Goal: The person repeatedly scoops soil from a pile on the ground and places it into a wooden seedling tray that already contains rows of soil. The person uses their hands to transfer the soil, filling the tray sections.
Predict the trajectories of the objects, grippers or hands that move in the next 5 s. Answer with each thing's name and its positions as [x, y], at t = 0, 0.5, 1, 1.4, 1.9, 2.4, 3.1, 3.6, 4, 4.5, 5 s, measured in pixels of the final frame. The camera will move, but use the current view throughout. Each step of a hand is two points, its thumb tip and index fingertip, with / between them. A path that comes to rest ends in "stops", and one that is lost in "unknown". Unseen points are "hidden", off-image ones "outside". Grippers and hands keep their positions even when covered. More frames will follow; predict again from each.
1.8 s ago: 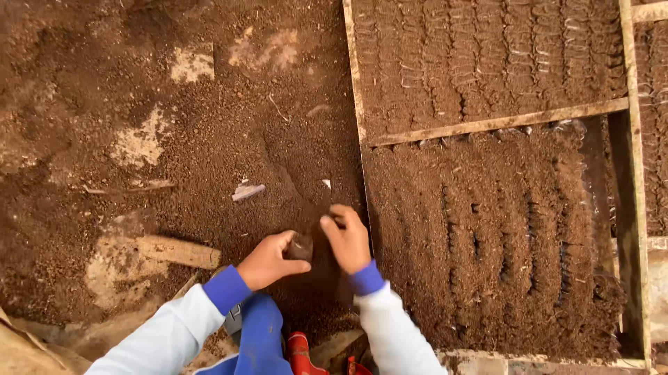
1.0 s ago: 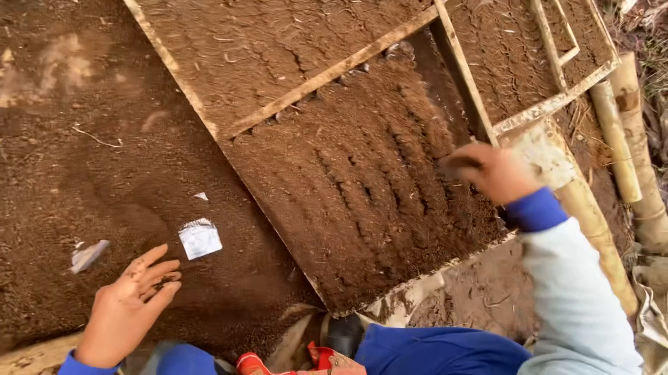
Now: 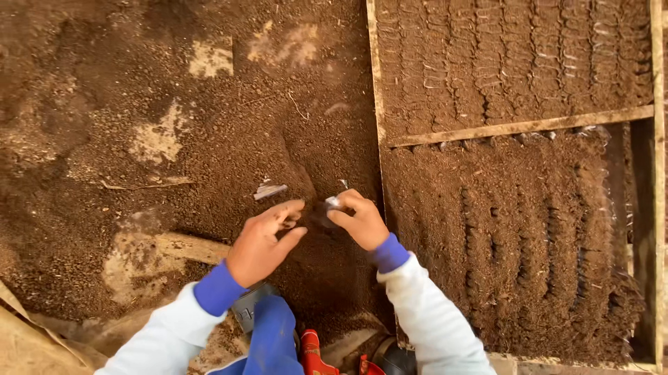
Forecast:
small clear plastic seedling bag: [331, 209] [290, 225] [323, 248] [348, 239] [366, 249] [358, 240] [347, 222] [346, 222] [334, 253] [331, 251] [327, 250]
left hand: [301, 229]/[303, 206] [283, 222]/[282, 221] [314, 239]/[314, 240] [340, 235]/[340, 236] [353, 248]/[358, 245] [346, 235]/[354, 236] [355, 228]/[348, 230] [346, 234]/[341, 233] [350, 268]/[341, 240] [338, 255]/[332, 261] [345, 261]/[325, 264]
right hand: [330, 215]/[332, 212] [362, 275]/[382, 261] [364, 250]/[382, 234] [362, 248]/[374, 220] [366, 249]/[356, 252] [332, 150]/[336, 152] [376, 174]/[352, 172] [371, 173]/[353, 173] [345, 260]/[348, 223] [339, 232]/[332, 223] [341, 228]/[330, 221]

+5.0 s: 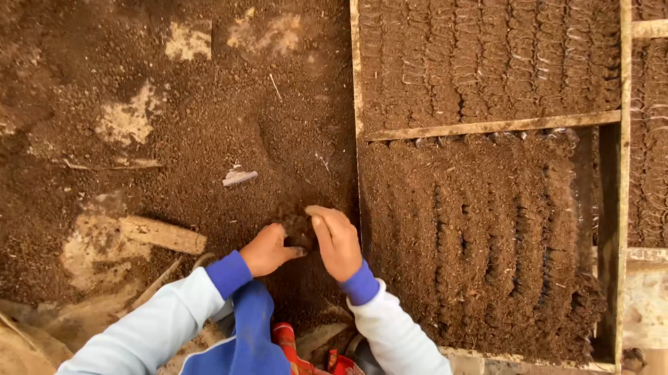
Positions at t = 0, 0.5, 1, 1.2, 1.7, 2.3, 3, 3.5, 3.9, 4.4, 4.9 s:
small clear plastic seedling bag: [297, 237] [574, 253] hidden hidden hidden hidden hidden hidden hidden hidden hidden
small clear plastic seedling bag: [322, 160] [322, 160] [322, 160] [322, 160] [311, 195] [266, 209] [285, 222] [303, 220] [318, 238] [286, 226] [310, 217]
left hand: [316, 250]/[295, 252] [312, 246]/[318, 209] [308, 243]/[316, 235] [309, 235]/[319, 224] [299, 200]/[292, 170] [265, 203]/[253, 206] [271, 213]/[279, 216] [288, 203]/[293, 205] [309, 238]/[313, 233] [278, 219]/[289, 217] [311, 218]/[317, 219]
right hand: [314, 216]/[303, 209] [562, 253]/[547, 240] [562, 249]/[568, 229] [400, 186]/[396, 168] [329, 185]/[321, 186] [337, 241]/[356, 222] [315, 122]/[310, 112] [305, 196]/[305, 171] [327, 234]/[326, 238] [299, 106]/[314, 81] [328, 137]/[305, 144]

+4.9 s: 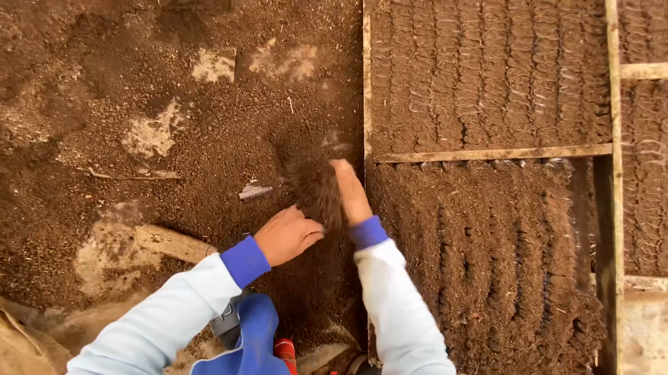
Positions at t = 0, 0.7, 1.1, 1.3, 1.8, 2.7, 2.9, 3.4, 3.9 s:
small clear plastic seedling bag: [323, 230] [328, 230] [328, 233] [322, 229] [307, 256] [603, 268] [586, 290] hidden hidden
small clear plastic seedling bag: hidden hidden hidden hidden hidden [258, 187] [257, 192] [263, 180] [306, 223]
left hand: [324, 232]/[329, 232] [327, 240]/[327, 240] [322, 244]/[324, 243] [318, 236]/[316, 234] [315, 267]/[315, 252] [250, 191]/[253, 187] [253, 195]/[247, 188] [255, 197]/[254, 203] [304, 235]/[305, 235]
right hand: [343, 156]/[319, 162] [354, 187]/[332, 195] [320, 172]/[325, 185] [342, 218]/[345, 186] [305, 258]/[311, 250] [594, 271]/[582, 259] [586, 287]/[577, 272] [407, 196]/[404, 171] [339, 160]/[319, 170]

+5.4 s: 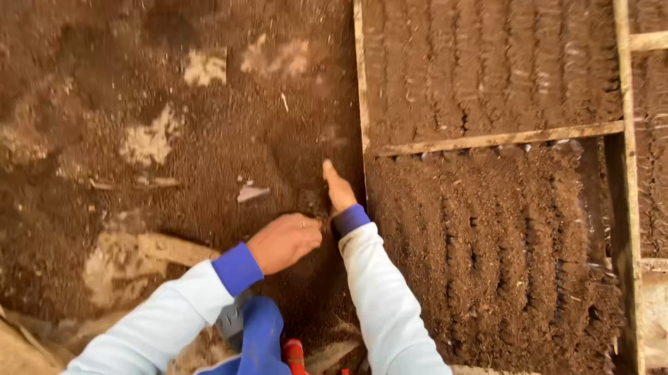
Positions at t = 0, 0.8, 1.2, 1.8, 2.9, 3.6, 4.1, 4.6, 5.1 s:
small clear plastic seedling bag: [320, 225] [321, 228] [316, 243] [312, 248] [632, 242] hidden hidden hidden hidden
small clear plastic seedling bag: hidden hidden hidden hidden [351, 203] [343, 208] [325, 234] [289, 226] [319, 228]
left hand: [319, 239]/[316, 241] [321, 240]/[318, 235] [326, 257]/[325, 243] [317, 253]/[313, 243] [314, 247]/[318, 200] [314, 245]/[324, 209] [323, 229]/[323, 222] [278, 219]/[280, 219] [313, 224]/[314, 229]
right hand: [322, 159]/[322, 169] [334, 217]/[342, 181] [333, 255]/[334, 221] [322, 231]/[331, 226] [615, 243]/[608, 230] [341, 218]/[354, 212] [332, 237]/[331, 239] [353, 213]/[360, 198] [309, 150]/[309, 147]

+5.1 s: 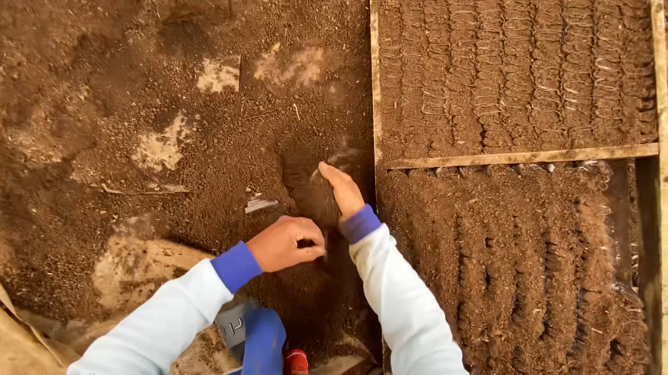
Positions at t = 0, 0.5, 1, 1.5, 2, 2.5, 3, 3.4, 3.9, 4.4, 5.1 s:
small clear plastic seedling bag: [323, 253] [320, 255] [327, 271] [336, 255] [328, 249] [317, 274] [314, 267] [310, 263] [483, 301] [653, 298] hidden
small clear plastic seedling bag: hidden hidden hidden hidden hidden hidden hidden hidden hidden [260, 199] [312, 221]
left hand: [317, 245]/[319, 251] [323, 255]/[324, 260] [329, 258]/[336, 261] [331, 259]/[334, 260] [325, 260]/[328, 257] [324, 288]/[324, 268] [315, 276]/[309, 277] [326, 273]/[316, 266] [289, 237]/[293, 219] [251, 200]/[243, 202] [307, 214]/[311, 216]
right hand: [316, 168]/[318, 163] [335, 189]/[319, 192] [317, 222]/[338, 190] [343, 211]/[337, 196] [340, 231]/[341, 186] [332, 277]/[345, 236] [313, 257]/[321, 244] [327, 239]/[318, 232] [463, 297]/[461, 282] [634, 292]/[622, 270] [288, 136]/[289, 136]

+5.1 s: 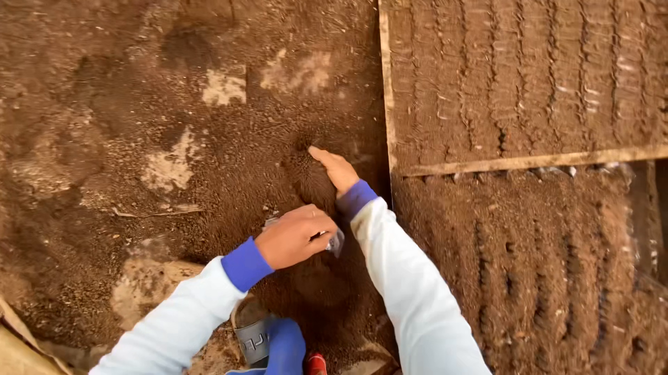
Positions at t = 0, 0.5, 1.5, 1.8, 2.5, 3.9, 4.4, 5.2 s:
small clear plastic seedling bag: [335, 242] [374, 233] [350, 256] [342, 279] [351, 266] hidden hidden hidden
small clear plastic seedling bag: hidden hidden hidden hidden hidden [280, 229] [337, 254] [349, 256]
left hand: [330, 235]/[334, 236] [370, 259]/[366, 257] [349, 264]/[344, 264] [356, 303]/[347, 262] [344, 275]/[343, 235] [280, 230]/[266, 241] [336, 256]/[338, 257] [348, 268]/[350, 268]
right hand: [303, 153]/[303, 151] [421, 245]/[398, 238] [378, 256]/[375, 233] [357, 290]/[363, 254] [359, 271]/[357, 245] [630, 262]/[622, 227] [325, 192]/[323, 175] [370, 202]/[361, 200]

